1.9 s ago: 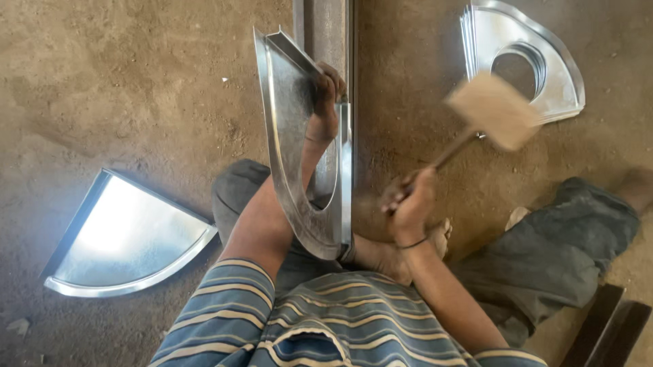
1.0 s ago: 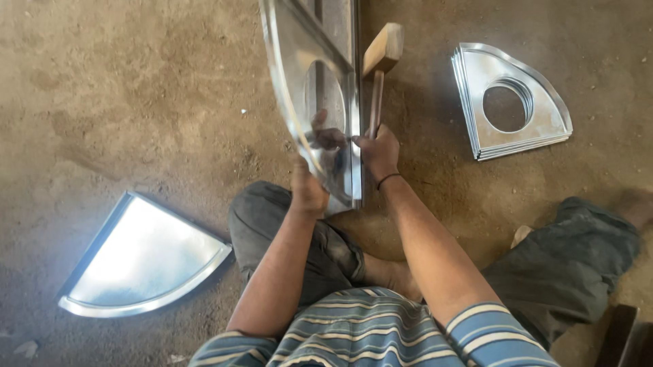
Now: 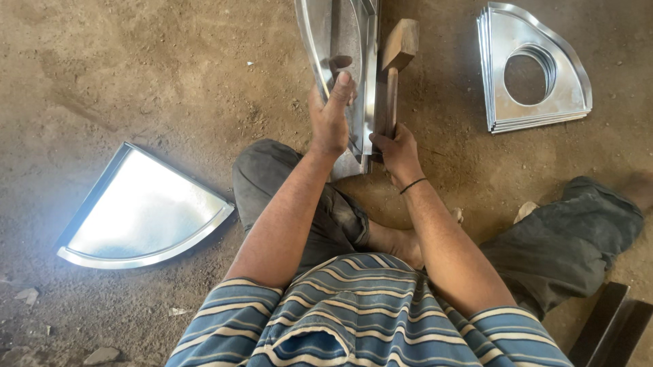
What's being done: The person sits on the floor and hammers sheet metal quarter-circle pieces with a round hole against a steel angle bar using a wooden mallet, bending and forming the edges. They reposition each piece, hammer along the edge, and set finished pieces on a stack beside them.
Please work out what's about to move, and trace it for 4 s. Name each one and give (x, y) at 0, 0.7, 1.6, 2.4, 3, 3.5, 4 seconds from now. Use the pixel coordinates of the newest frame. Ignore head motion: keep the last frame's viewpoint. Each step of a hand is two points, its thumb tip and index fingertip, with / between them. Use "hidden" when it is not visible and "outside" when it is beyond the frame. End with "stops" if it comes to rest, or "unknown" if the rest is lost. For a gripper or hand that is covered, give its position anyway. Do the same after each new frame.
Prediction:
wooden mallet: (398, 55) (403, 160) (414, 145) (470, 140) (580, 161) (605, 169) (611, 158)
quarter-circle metal piece with round hole: (342, 53) (345, 62) (340, 38) (338, 38) (349, 43) (342, 56) (340, 53)
left hand: (343, 77)/(349, 66) (356, 79)/(351, 63) (344, 78)/(339, 64) (344, 73)/(340, 64) (361, 76)/(353, 60) (356, 90)/(349, 74) (356, 96)/(349, 82)
right hand: (375, 138)/(379, 138) (406, 210)/(409, 225) (424, 189)/(409, 207) (431, 192)/(410, 211) (529, 133)/(507, 146) (530, 175)/(500, 172) (520, 173)/(481, 173)

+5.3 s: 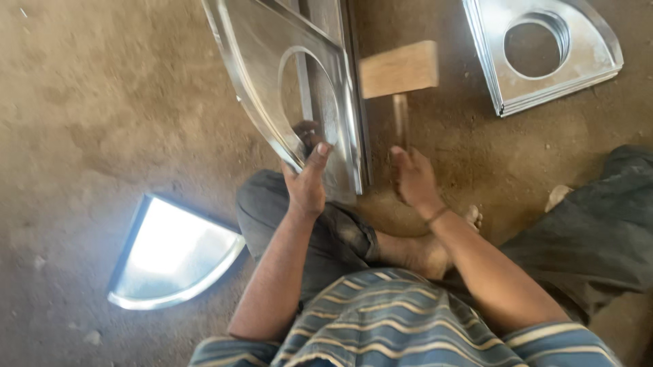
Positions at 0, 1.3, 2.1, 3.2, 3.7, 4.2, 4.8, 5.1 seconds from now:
wooden mallet: (399, 80) (474, 62) (451, 61) (522, 115) (383, 136) (465, 124) (429, 144) (458, 134)
quarter-circle metal piece with round hole: (278, 76) (270, 83) (278, 83) (275, 74) (267, 56) (271, 45) (271, 42) (275, 47)
left hand: (324, 146)/(309, 124) (317, 157)/(304, 140) (321, 160)/(310, 144) (313, 137)/(307, 125) (301, 123)/(303, 121) (305, 105)/(301, 106) (305, 106)/(302, 101) (310, 124)/(313, 113)
right hand: (401, 143)/(400, 161) (436, 122)/(411, 140) (422, 124)/(401, 146) (448, 184)/(425, 194) (415, 191)/(401, 202) (427, 190)/(406, 211) (407, 207)/(395, 226) (418, 197)/(400, 215)

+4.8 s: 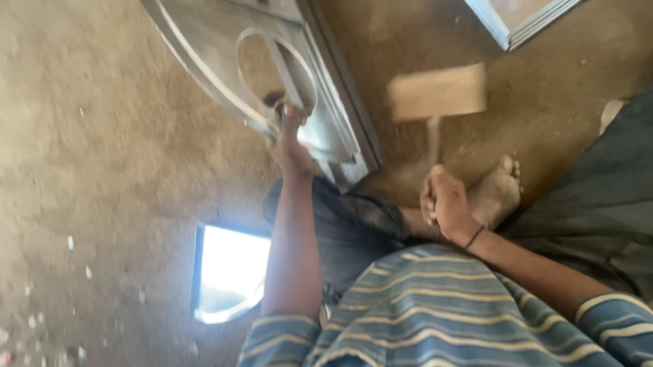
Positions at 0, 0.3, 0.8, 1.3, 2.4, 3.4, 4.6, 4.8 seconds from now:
wooden mallet: (437, 102) (464, 80) (404, 90) (453, 51) outside (434, 19) (469, 86) (434, 88)
quarter-circle metal piece with round hole: (240, 61) (243, 64) (241, 77) (240, 81) (227, 80) (228, 76) (229, 74) (229, 60)
left hand: (290, 108)/(289, 104) (300, 124)/(300, 113) (295, 133)/(287, 120) (295, 146)/(289, 132) (293, 153)/(292, 141) (298, 148)/(289, 135) (296, 143)/(290, 122) (285, 127)/(281, 110)
right hand: (432, 175)/(425, 199) (440, 162)/(427, 185) (418, 150)/(415, 177) (438, 120)/(422, 148) (407, 72)/(398, 104) (413, 95)/(405, 129) (434, 167)/(427, 186) (432, 170)/(424, 192)

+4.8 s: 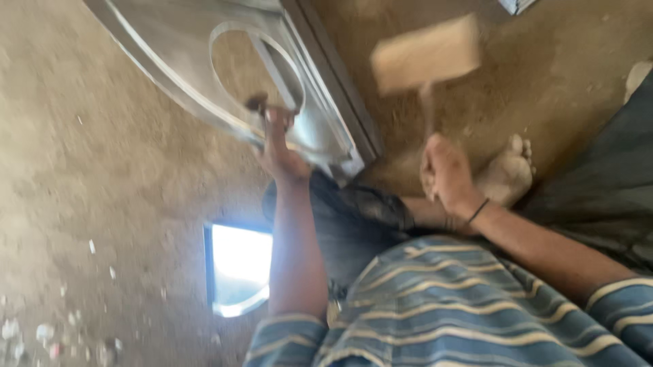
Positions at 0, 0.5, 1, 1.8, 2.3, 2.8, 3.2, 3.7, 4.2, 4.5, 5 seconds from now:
wooden mallet: (426, 65) (386, 129) (618, 29) (436, 94) (436, 88) (439, 83) (441, 81) (424, 84) (351, 39) (354, 42) (393, 88)
quarter-circle metal piece with round hole: (214, 61) (220, 66) (247, 118) (258, 92) (261, 97) (245, 116) (253, 102) (256, 104) (259, 107) (260, 107) (272, 100)
left hand: (277, 122)/(272, 105) (273, 114)/(270, 105) (273, 144)/(263, 136) (283, 125)/(272, 128) (290, 123)/(272, 132) (307, 116)/(276, 95) (293, 150)/(292, 112) (292, 145)/(301, 118) (296, 150)/(304, 122) (313, 150)/(311, 114) (343, 120)/(316, 57)
right hand: (429, 150)/(423, 172) (417, 168)/(424, 187) outside/(571, 42) (463, 163)/(470, 171) (462, 156)/(473, 163) (461, 155)/(473, 161) (461, 155)/(470, 162) (450, 149)/(458, 154) (392, 132)/(403, 129) (396, 132)/(406, 131) (425, 163)/(434, 165)

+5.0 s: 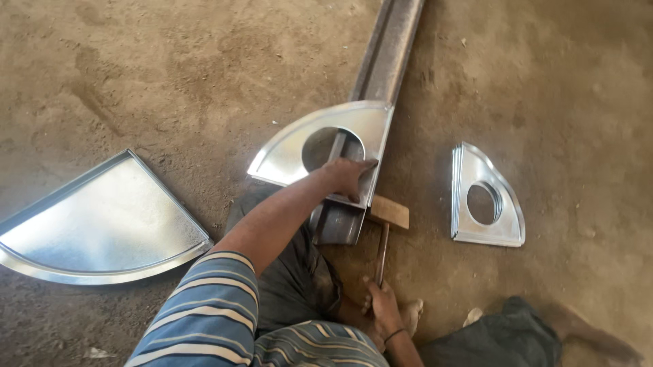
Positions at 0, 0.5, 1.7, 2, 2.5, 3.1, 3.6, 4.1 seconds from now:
wooden mallet: (388, 217) (391, 217) (341, 106) (379, 129) (407, 252) stops
quarter-circle metal piece with round hole: (326, 145) (312, 128) (279, 134) (277, 132) (319, 144) (327, 151) (314, 147) (325, 147)
left hand: (356, 205)/(378, 159) (334, 183)/(351, 165) (294, 174)/(294, 173) (296, 172)/(298, 166) (323, 194)/(327, 185) (366, 199)/(377, 150) (342, 190)/(367, 161) (356, 202)/(371, 156)
right hand: (366, 278)/(368, 285) (383, 271)/(377, 281) (374, 167)/(371, 143) (395, 207)/(401, 189) (396, 306)/(394, 308) (388, 296)/(387, 304) (385, 296)/(383, 302) (385, 294)/(383, 299)

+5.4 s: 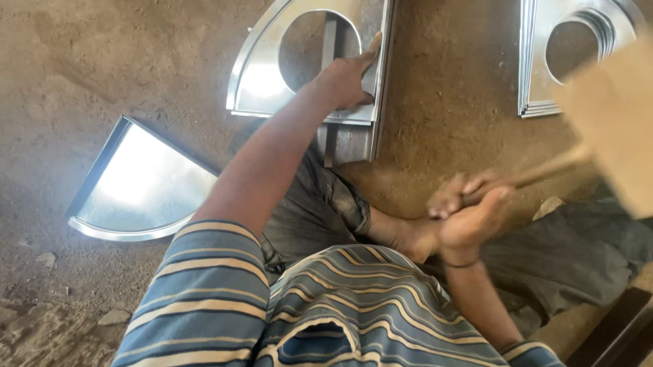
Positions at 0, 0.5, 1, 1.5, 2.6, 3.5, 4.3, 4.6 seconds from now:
wooden mallet: (612, 138) (445, 78) (561, 46) (503, 50) outside outside (469, 12) (483, 43)
quarter-circle metal piece with round hole: (308, 43) (310, 43) (309, 45) (311, 39) (316, 37) stops
right hand: (495, 191)/(460, 195) (434, 150)/(419, 163) (494, 132)/(455, 151) (447, 117)/(427, 142) (443, 62)/(430, 94) (474, 15)/(448, 46) (457, 59)/(430, 88) (470, 85)/(439, 109)

